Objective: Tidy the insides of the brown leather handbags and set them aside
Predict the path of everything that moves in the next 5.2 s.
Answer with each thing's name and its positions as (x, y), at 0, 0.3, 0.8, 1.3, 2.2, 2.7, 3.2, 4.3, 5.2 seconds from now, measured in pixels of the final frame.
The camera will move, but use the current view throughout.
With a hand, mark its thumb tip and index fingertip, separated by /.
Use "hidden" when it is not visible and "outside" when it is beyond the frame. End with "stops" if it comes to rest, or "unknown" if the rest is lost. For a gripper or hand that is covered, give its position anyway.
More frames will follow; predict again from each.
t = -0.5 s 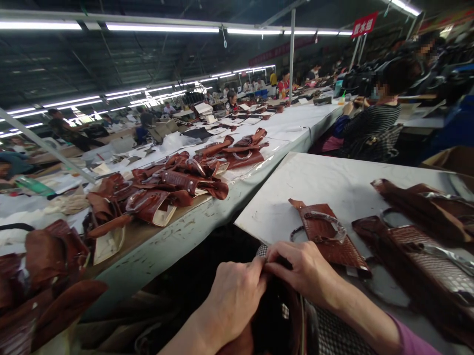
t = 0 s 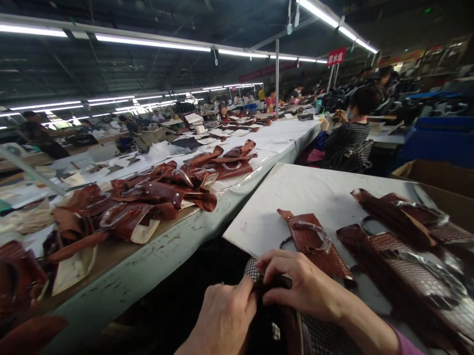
brown leather handbag: (278, 323) (275, 326) (274, 325) (277, 325) (257, 321) (286, 337) (293, 344) (297, 339) (284, 341)
left hand: (247, 294)/(252, 306) (247, 289)/(252, 305) (249, 289)/(252, 307) (253, 292)/(256, 313) (250, 268)/(251, 279) (249, 300)/(273, 289) (287, 294)/(285, 304) (284, 289)/(282, 301) (263, 302)/(267, 306)
right hand: (266, 301)/(267, 290) (271, 296)/(273, 291) (269, 282)/(272, 288) (271, 280)/(278, 283) outside (312, 340)/(310, 301) (305, 330)/(297, 301) (315, 333)/(293, 307) (282, 312)/(278, 299)

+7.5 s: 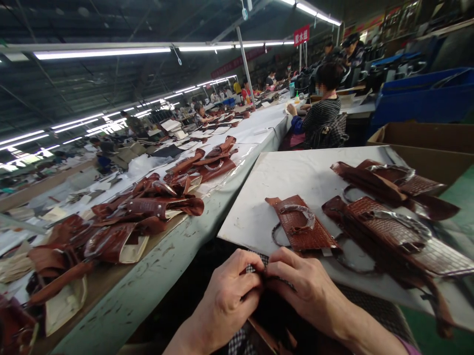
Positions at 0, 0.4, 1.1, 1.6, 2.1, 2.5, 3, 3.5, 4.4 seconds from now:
brown leather handbag: (276, 321) (270, 315) (269, 315) (264, 319) (268, 321) (275, 317) (277, 315) (269, 319) (278, 312)
left hand: (255, 285)/(262, 296) (252, 277)/(260, 286) (252, 275)/(256, 285) (252, 277)/(244, 278) (247, 302)/(243, 285) (246, 286)/(247, 292) (248, 282)/(250, 292) (233, 285)/(237, 289) (247, 281)/(251, 285)
right hand: (274, 279)/(268, 282) (268, 276)/(266, 285) (269, 278)/(266, 283) (268, 287)/(264, 274) (261, 282)/(250, 279) (258, 283)/(249, 288) (260, 282)/(254, 292) (253, 283)/(245, 287) (259, 281)/(251, 285)

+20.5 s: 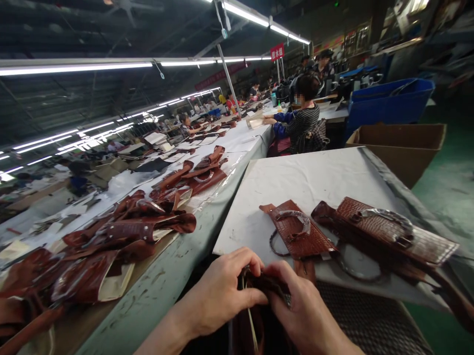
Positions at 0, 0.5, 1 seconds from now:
brown leather handbag: (261, 318) (263, 330) (284, 343)
left hand: (262, 296)/(258, 280) (256, 288)/(252, 289) (261, 270)/(257, 277)
right hand: (273, 296)/(262, 279) (267, 297)/(261, 286) outside/(305, 328)

